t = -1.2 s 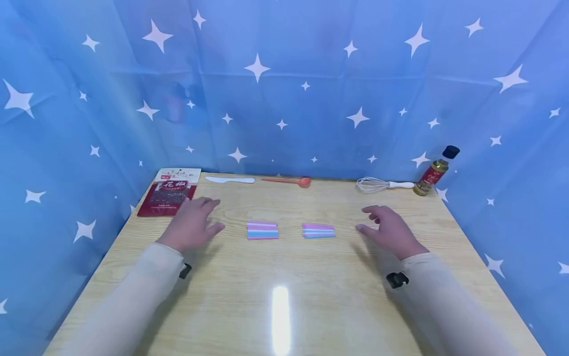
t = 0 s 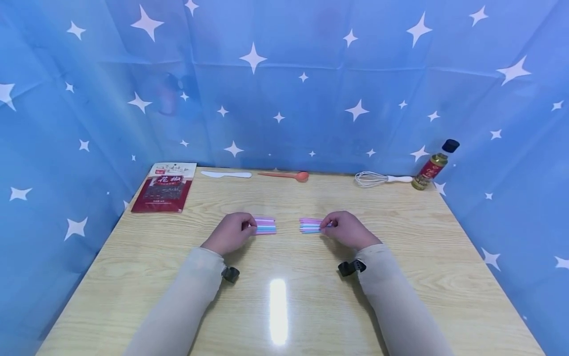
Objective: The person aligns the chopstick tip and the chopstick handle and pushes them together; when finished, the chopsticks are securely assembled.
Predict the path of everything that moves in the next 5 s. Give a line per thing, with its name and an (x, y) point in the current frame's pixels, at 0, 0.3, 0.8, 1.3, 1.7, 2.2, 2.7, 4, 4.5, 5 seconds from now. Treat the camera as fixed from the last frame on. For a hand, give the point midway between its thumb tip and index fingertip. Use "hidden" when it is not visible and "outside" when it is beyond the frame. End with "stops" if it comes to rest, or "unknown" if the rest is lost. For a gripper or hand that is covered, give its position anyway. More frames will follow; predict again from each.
pink chopstick handle: (262, 233) (262, 233) (261, 235) (260, 234) (260, 234) (260, 235) (269, 225) (273, 220) stops
pink chopstick tip: (315, 230) (315, 230) (315, 231) (315, 231) (315, 230) (316, 230) (306, 221) (302, 219) stops
right hand: (328, 230) (330, 232) (330, 232) (331, 232) (331, 233) (332, 234) (321, 224) (318, 220) stops

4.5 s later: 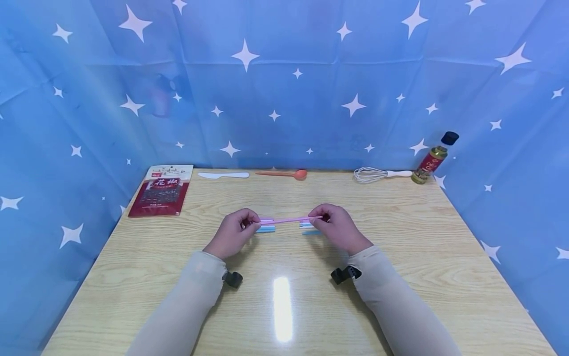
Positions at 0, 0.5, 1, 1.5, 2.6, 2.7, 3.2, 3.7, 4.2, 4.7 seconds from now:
pink chopstick handle: (271, 223) (269, 221) (265, 219) (245, 210) (222, 214) stops
pink chopstick tip: (300, 220) (298, 219) (295, 219) (274, 204) (246, 200) stops
left hand: (266, 224) (265, 222) (263, 220) (244, 211) (226, 215) (233, 214) (255, 223) (258, 219) (258, 224) (258, 225)
right hand: (317, 219) (317, 218) (314, 219) (322, 210) (330, 217) (330, 219) (328, 222) stops

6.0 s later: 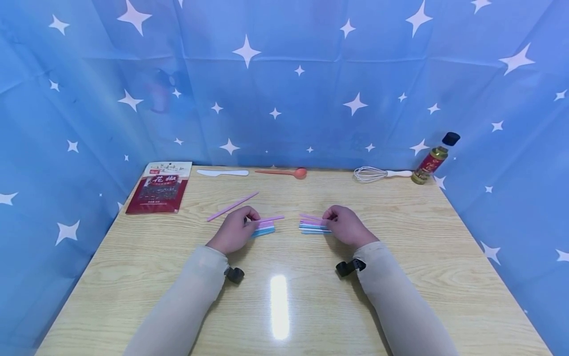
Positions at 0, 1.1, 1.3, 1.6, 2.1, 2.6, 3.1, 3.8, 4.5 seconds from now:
pink chopstick tip: (314, 218) (300, 216) (300, 217) (301, 217) (300, 219) (300, 218) (299, 219) (305, 217) (300, 213)
right hand: (330, 221) (319, 219) (319, 218) (318, 219) (318, 219) (318, 221) (319, 219) (318, 217) (319, 211)

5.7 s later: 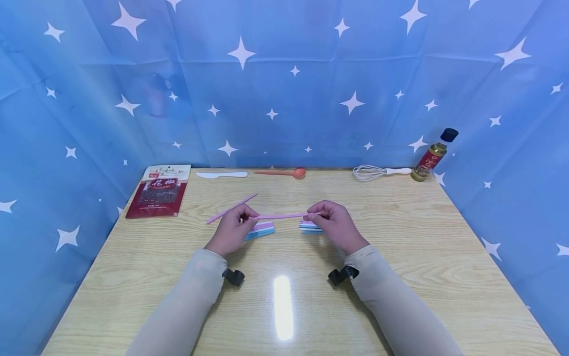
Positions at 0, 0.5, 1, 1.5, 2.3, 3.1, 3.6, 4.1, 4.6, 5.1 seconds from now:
pink chopstick handle: (269, 217) (269, 217) (242, 203) (215, 203) (219, 210) stops
pink chopstick tip: (297, 216) (297, 217) (274, 196) (242, 194) stops
left hand: (264, 218) (265, 218) (239, 206) (215, 206) (231, 209) (255, 225) (254, 228) stops
right hand: (316, 214) (312, 219) (316, 209) (316, 210) (322, 214) (329, 223) (330, 224) stops

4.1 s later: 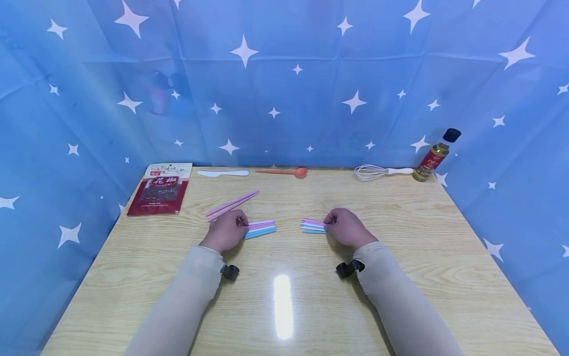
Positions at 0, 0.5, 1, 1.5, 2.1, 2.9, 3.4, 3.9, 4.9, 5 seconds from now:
pink chopstick handle: (259, 224) (259, 225) (259, 225) (259, 223) (269, 218) (270, 220) (271, 221) (271, 220) (255, 210) (244, 209)
pink chopstick tip: (315, 221) (315, 222) (315, 222) (317, 216) (301, 217) (300, 218) (299, 219) (300, 219) (285, 205) (273, 203)
left hand: (255, 227) (254, 228) (254, 229) (255, 226) (263, 220) (264, 222) (265, 222) (266, 222) (249, 212) (241, 210)
right hand: (332, 226) (332, 227) (333, 227) (330, 222) (318, 220) (319, 219) (318, 220) (317, 220) (319, 211) (319, 211)

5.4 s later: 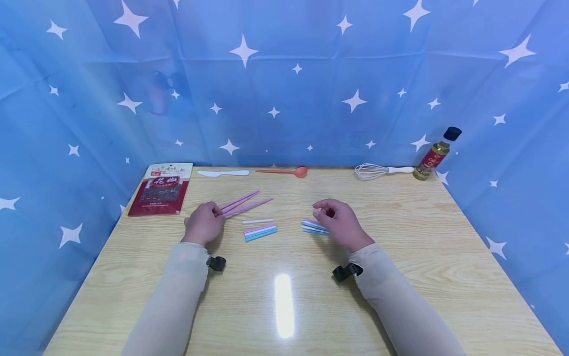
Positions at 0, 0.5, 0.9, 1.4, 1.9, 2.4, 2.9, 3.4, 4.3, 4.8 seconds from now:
pink chopstick handle: (259, 227) (259, 227) (259, 227) (259, 227) (260, 228) (265, 221) (269, 218) stops
pink chopstick tip: (316, 222) (316, 222) (316, 222) (316, 223) (316, 223) (308, 217) (299, 217) stops
left hand: (228, 216) (222, 221) (244, 221) (256, 231) (256, 232) (261, 224) (265, 221) stops
right hand: (321, 210) (328, 208) (331, 222) (333, 229) (334, 229) (324, 221) (318, 220) stops

